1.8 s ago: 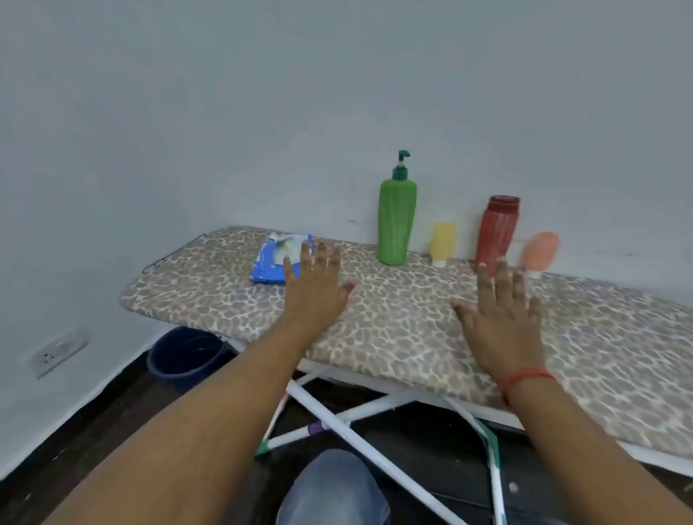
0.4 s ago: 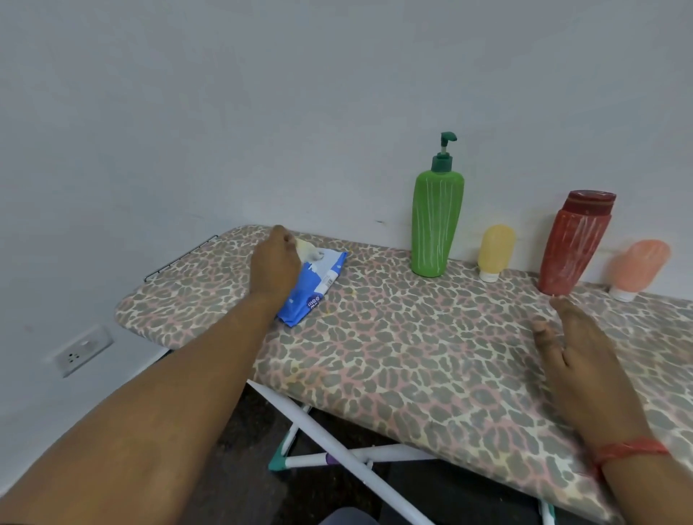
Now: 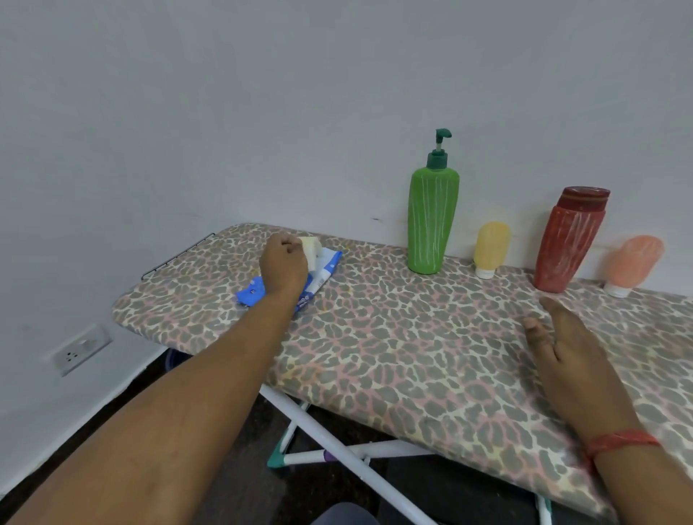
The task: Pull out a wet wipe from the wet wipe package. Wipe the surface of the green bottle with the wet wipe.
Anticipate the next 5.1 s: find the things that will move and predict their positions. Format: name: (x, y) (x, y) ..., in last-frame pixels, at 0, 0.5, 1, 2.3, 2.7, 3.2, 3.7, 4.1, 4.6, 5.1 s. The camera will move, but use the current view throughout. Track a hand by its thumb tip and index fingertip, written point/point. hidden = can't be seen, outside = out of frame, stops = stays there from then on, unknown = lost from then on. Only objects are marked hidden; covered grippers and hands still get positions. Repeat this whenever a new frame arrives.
blue wet wipe package: (307, 281) (310, 296) (324, 292) stops
white wet wipe: (311, 251) (391, 270) (493, 336) (540, 329) (541, 328) (551, 319) (546, 296) (508, 220) (507, 254) (510, 244)
green pump bottle: (432, 214) (432, 214) (432, 214) (432, 214) (432, 214) (487, 266) (468, 284) (468, 289) (465, 288) (471, 291)
left hand: (290, 243)/(297, 243) (367, 242)/(372, 245) (474, 295)/(477, 298) (427, 253)/(392, 227) (445, 256)/(416, 236) (495, 322)/(464, 283) (428, 276)/(473, 291) (431, 278)/(481, 295) stops
right hand: (525, 319)/(540, 298) (518, 323)/(525, 297) (513, 333)/(499, 315) (550, 322)/(544, 307) (549, 322)/(541, 305) (546, 329)/(555, 319) (556, 287)/(540, 272) (498, 241)/(496, 241) (493, 258)/(511, 230) (496, 261)/(495, 264)

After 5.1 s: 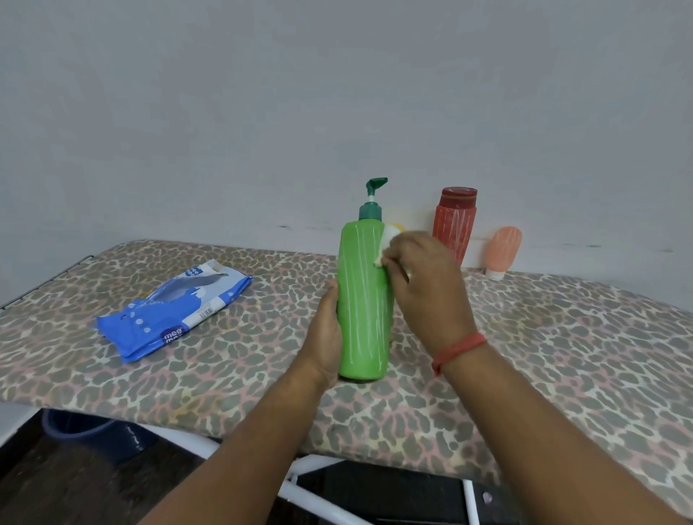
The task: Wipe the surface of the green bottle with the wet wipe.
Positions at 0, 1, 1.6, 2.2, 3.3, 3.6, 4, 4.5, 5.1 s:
white wet wipe: (389, 242) (378, 238) (363, 319) (361, 329) (353, 338) (341, 343) (351, 326) (343, 326) (352, 319)
green pump bottle: (365, 291) (363, 290) (344, 283) (333, 277) (338, 278) (335, 277) (341, 277) stops
left hand: (335, 282)/(380, 295) (334, 280)/(377, 293) (322, 277)/(362, 284) (307, 275)/(348, 279) (310, 278)/(350, 284) (309, 278)/(351, 285) (314, 279)/(356, 286) (325, 275)/(358, 281) (320, 276)/(363, 287)
right hand: (387, 259)/(387, 262) (386, 243)/(380, 238) (371, 326)/(367, 320) (371, 334)/(365, 328) (363, 342)/(357, 334) (352, 346)/(348, 341) (360, 333)/(354, 327) (356, 329)/(349, 321) (363, 330)/(356, 322)

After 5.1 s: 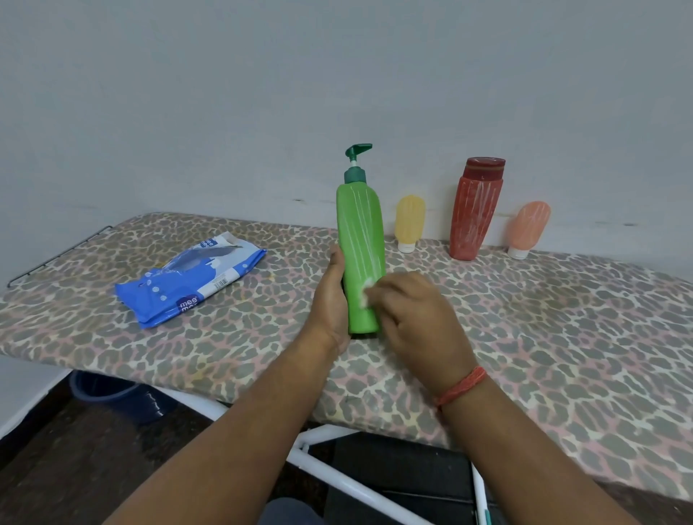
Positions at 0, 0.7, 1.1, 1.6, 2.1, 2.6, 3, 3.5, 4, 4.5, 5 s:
white wet wipe: (367, 292) (364, 289) (384, 273) (389, 269) (389, 254) (403, 246) (376, 253) (387, 250) (414, 233) (419, 225) (414, 221)
green pump bottle: (361, 250) (374, 254) (378, 256) (378, 255) (375, 255) (387, 256) (388, 259) (391, 260) (399, 272) (403, 275) (407, 276)
left hand: (335, 248)/(380, 261) (340, 252)/(386, 262) (351, 255)/(391, 265) (350, 255)/(389, 263) (353, 254)/(385, 258) (366, 255)/(390, 256) (369, 256)/(388, 253) (370, 256)/(391, 255) (371, 262)/(407, 277) (390, 266)/(408, 276) (400, 267)/(413, 279)
right hand: (378, 303)/(371, 296) (380, 295)/(373, 284) (394, 284)/(389, 271) (397, 280)/(392, 270) (397, 263)/(391, 255) (407, 253)/(404, 247) (393, 257)/(387, 248) (402, 256)/(397, 251) (428, 243)/(422, 231) (435, 236)/(430, 219) (434, 232)/(428, 214)

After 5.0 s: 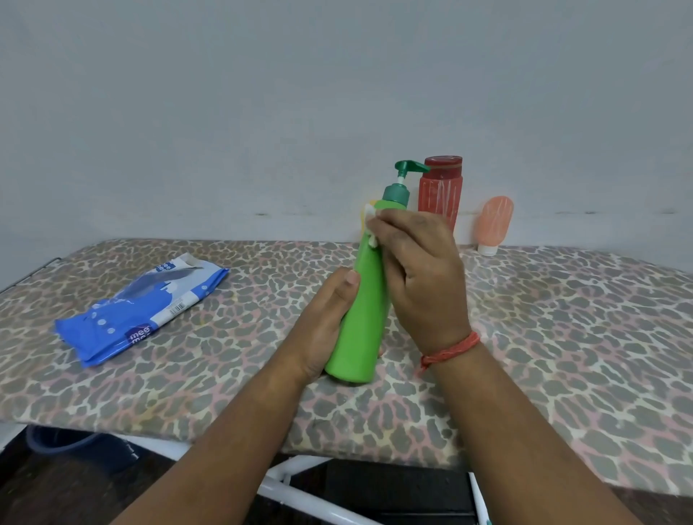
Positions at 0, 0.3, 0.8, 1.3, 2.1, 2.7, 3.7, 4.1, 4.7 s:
white wet wipe: (369, 223) (346, 247) (360, 249) (354, 261) (394, 227) (352, 184) (367, 198) (348, 274) (325, 306)
green pump bottle: (369, 283) (365, 280) (359, 277) (342, 268) (357, 276) (351, 276) (352, 275) (329, 267) (289, 272)
left hand: (359, 273)/(377, 285) (362, 269)/(370, 282) (347, 265)/(365, 270) (317, 262)/(365, 273) (326, 262)/(367, 275) (361, 283)/(360, 274) (359, 280)/(359, 272) (317, 255)/(341, 264) (262, 255)/(309, 262)
right hand: (391, 233)/(383, 215) (363, 253)/(355, 241) (375, 258)/(365, 244) (367, 267)/(361, 256) (406, 231)/(397, 220) (369, 186)/(362, 182) (380, 191)/(372, 189) (356, 287)/(350, 285) (336, 318)/(332, 313)

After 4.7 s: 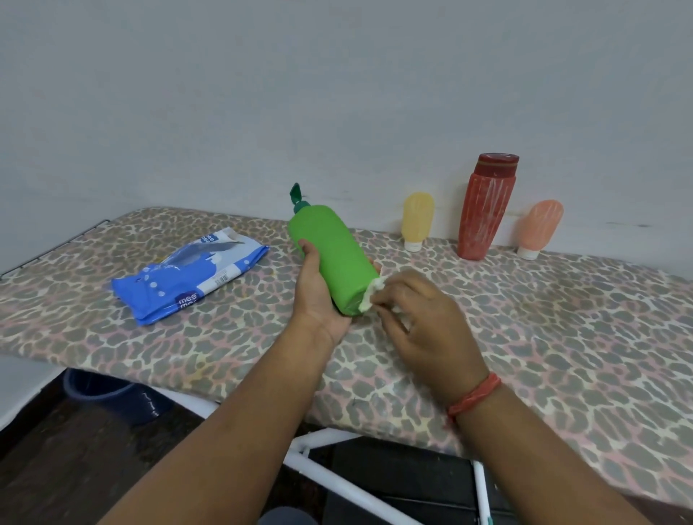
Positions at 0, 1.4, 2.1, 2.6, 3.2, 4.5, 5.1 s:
white wet wipe: (371, 292) (390, 279) (373, 297) (359, 301) (372, 298) (359, 301) (388, 285)
green pump bottle: (332, 255) (340, 243) (341, 254) (346, 245) (336, 250) (350, 252) (358, 253)
left hand: (310, 237)/(352, 248) (317, 236)/(344, 238) (369, 243)/(349, 247) (321, 237)/(359, 241) (309, 242)/(358, 246) (325, 241)/(368, 248) (331, 242)/(370, 250)
right hand: (381, 305)/(378, 300) (399, 288)/(392, 285) (382, 303)/(377, 297) (371, 307)/(366, 302) (380, 308)/(374, 303) (368, 310)/(364, 308) (397, 288)/(389, 282)

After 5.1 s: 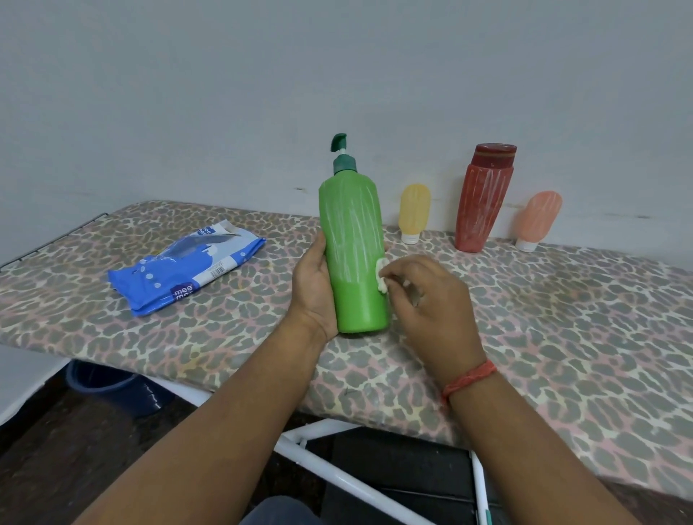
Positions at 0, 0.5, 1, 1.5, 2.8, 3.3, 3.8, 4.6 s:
white wet wipe: (382, 275) (386, 263) (351, 282) (383, 268) (372, 265) (380, 268) (397, 262) (403, 215)
green pump bottle: (353, 244) (360, 248) (352, 246) (366, 244) (362, 243) (360, 246) (367, 246) (371, 256)
left hand: (326, 233)/(366, 241) (333, 235)/(373, 243) (333, 233)/(368, 237) (353, 235)/(358, 225) (342, 233)/(358, 231) (328, 238)/(364, 243) (335, 237)/(369, 243) (348, 237)/(395, 245)
right hand: (391, 279)/(384, 273) (392, 269)/(387, 262) (366, 296)/(357, 286) (395, 274)/(387, 256) (389, 276)/(378, 257) (398, 280)/(385, 261) (411, 267)/(399, 252) (412, 221)/(407, 215)

